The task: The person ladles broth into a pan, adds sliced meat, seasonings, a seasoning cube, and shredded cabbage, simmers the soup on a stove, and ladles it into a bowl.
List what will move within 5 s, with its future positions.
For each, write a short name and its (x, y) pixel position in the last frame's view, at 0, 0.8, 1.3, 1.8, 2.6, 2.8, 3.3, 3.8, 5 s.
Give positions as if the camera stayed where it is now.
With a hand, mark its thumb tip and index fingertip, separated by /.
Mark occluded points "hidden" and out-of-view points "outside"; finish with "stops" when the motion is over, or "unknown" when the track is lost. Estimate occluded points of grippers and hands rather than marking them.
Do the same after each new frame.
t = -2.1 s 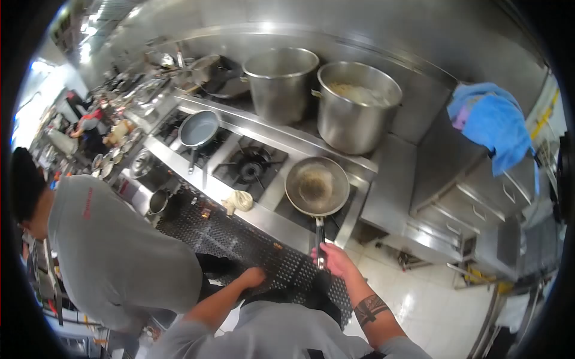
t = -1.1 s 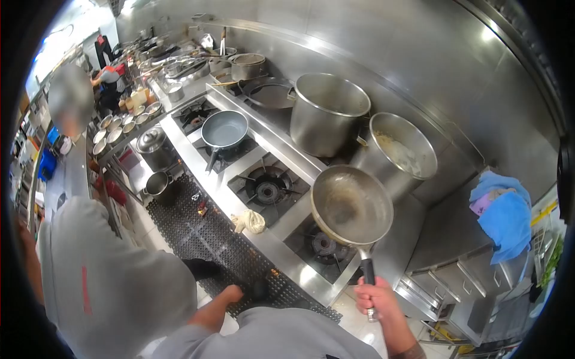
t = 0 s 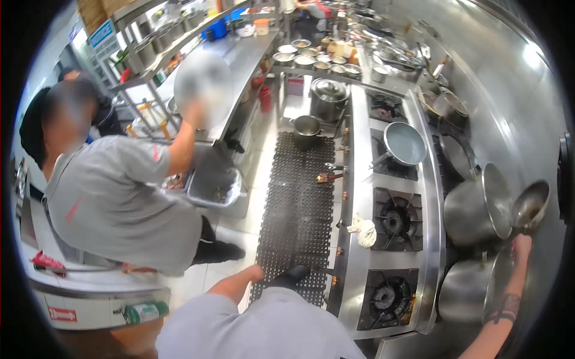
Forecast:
worn metal frying pan: (530, 207) (514, 282) (398, 307) (401, 301) (401, 301) (401, 301) (401, 301) (401, 301) (419, 311)
long steel ladle with wooden handle: hidden hidden hidden hidden (432, 59) (432, 59) (465, 44) (537, 184) (491, 327)
left hand: (261, 279)/(260, 278) (274, 258)/(279, 259) (288, 238)/(283, 236) (268, 173)/(267, 174) (268, 114)/(265, 112) (291, 92)/(288, 95) (294, 116)/(294, 119) (287, 169)/(289, 174) (370, 320)/(365, 313)
right hand: (518, 238)/(516, 242) (456, 324)/(455, 330) (343, 322)/(344, 325) (401, 279)/(410, 285) (430, 64)/(433, 65) (426, 67)/(426, 68) (450, 48)/(453, 53) (515, 219)/(523, 226) (493, 330)/(492, 332)

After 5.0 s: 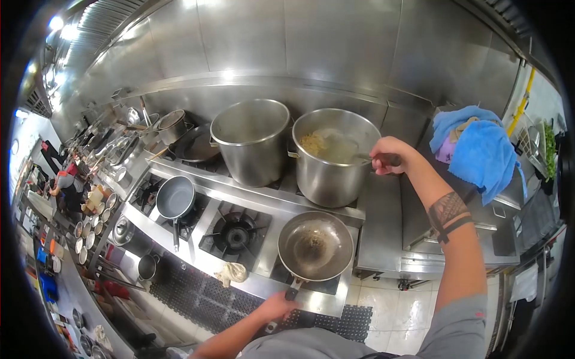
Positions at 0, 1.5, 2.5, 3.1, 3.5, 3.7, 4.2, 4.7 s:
worn metal frying pan: (315, 247) (323, 210) stops
long steel ladle with wooden handle: (368, 160) (378, 227) (368, 160) (394, 178) (380, 244) (376, 252) (379, 167) (378, 158)
left hand: (299, 305)/(292, 307) (293, 274)/(288, 275) (297, 277)/(292, 276) (295, 276)/(290, 276) (297, 276)/(293, 277) (298, 276)/(293, 276) stops
right hand: (373, 156)/(375, 158) (420, 281)/(413, 257) (378, 147)/(375, 158) (446, 169)/(415, 194) (430, 260)/(413, 253) (416, 303)/(413, 275) (398, 189)/(394, 182) (382, 146)/(378, 154)

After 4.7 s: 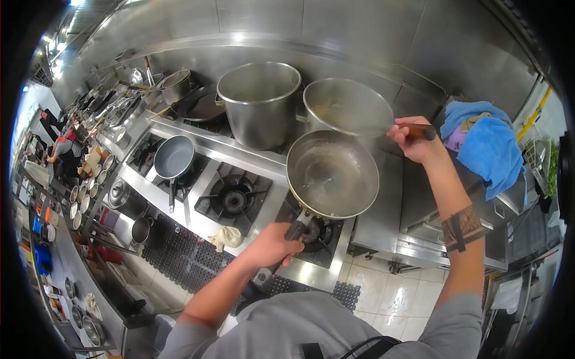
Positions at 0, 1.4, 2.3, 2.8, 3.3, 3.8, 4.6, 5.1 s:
worn metal frying pan: (332, 175) (333, 175) (327, 178) (314, 204) (305, 231) (305, 224) stops
long steel ladle with wooden handle: (392, 131) (396, 141) (404, 117) (371, 220) (310, 264) (324, 263) (343, 247) (322, 253)
left hand: (302, 247)/(298, 246) (300, 247)/(295, 244) (297, 249)/(293, 248) (278, 262)/(273, 260) (278, 274)/(278, 272) (261, 268)/(263, 275) (256, 287)/(267, 287) (227, 337)/(230, 339)
right hand: (398, 119)/(392, 127) (418, 177)/(412, 158) (439, 111)/(427, 121) (429, 241)/(389, 244) (312, 292)/(318, 281) (315, 300)/(329, 286) (342, 286)/(344, 285) (313, 288)/(314, 287)

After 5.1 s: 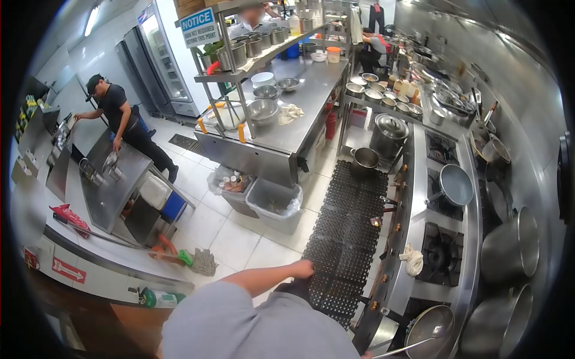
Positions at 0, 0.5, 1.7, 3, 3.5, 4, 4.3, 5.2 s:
long steel ladle with wooden handle: (406, 347) hidden (369, 97) (366, 105) (368, 101) (364, 121) (364, 123) (369, 138)
sliced meat: hidden hidden (290, 86) (290, 86) (290, 86) (290, 86) (290, 83) (290, 74)

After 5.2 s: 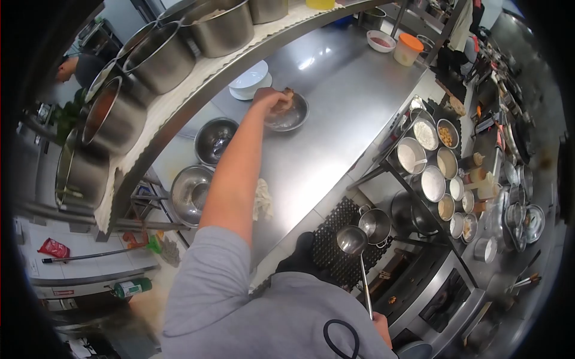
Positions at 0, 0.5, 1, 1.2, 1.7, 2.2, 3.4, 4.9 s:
long steel ladle with wooden handle: (364, 277) (372, 302) outside outside outside outside outside (386, 264)
sliced meat: (286, 97) (301, 163) (327, 304) (310, 321) outside outside hidden hidden
small steel bowl: (287, 112) (287, 112) (287, 112) (287, 112) (287, 112) (287, 112) (287, 112) (297, 93)
left hand: (289, 100)/(283, 99) (301, 161)/(301, 154) (329, 282)/(330, 268) (312, 301)/(314, 293) (257, 334)/(257, 333) outside (238, 318)/(238, 317) (292, 117)/(287, 113)
right hand: (367, 320)/(368, 320) (367, 340)/(366, 333) outside outside outside outside outside (379, 311)/(379, 307)

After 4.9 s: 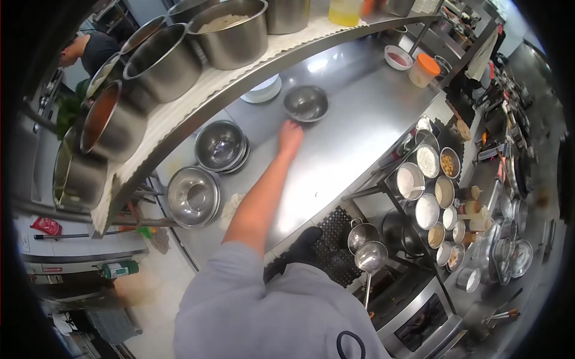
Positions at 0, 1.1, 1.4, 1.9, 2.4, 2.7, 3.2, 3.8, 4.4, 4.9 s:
long steel ladle with wooden handle: (368, 285) (372, 304) (363, 319) (362, 310) (353, 302) (352, 302) (350, 300) (351, 297) (353, 301) (356, 295)
small steel bowl: (305, 104) (333, 80) stops
white bowl with saucer: (261, 88) (303, 151) (308, 155) stops
left hand: (297, 128)/(292, 123) (334, 199)/(320, 177) (337, 206)/(334, 192) (298, 135)/(293, 128) (289, 114)/(286, 111) (303, 134)/(300, 126) (282, 110)/(279, 112) (291, 120)/(290, 115) (302, 128)/(298, 127) (273, 137)/(270, 143)
right hand: (355, 329)/(355, 325) (352, 344)/(353, 340) (342, 356)/(344, 352) (335, 351)/(338, 346) (327, 342)/(330, 338) (324, 341)/(326, 337) (322, 338)/(324, 335) (326, 336)/(322, 334) (323, 337)/(322, 336) (326, 332)/(329, 328)

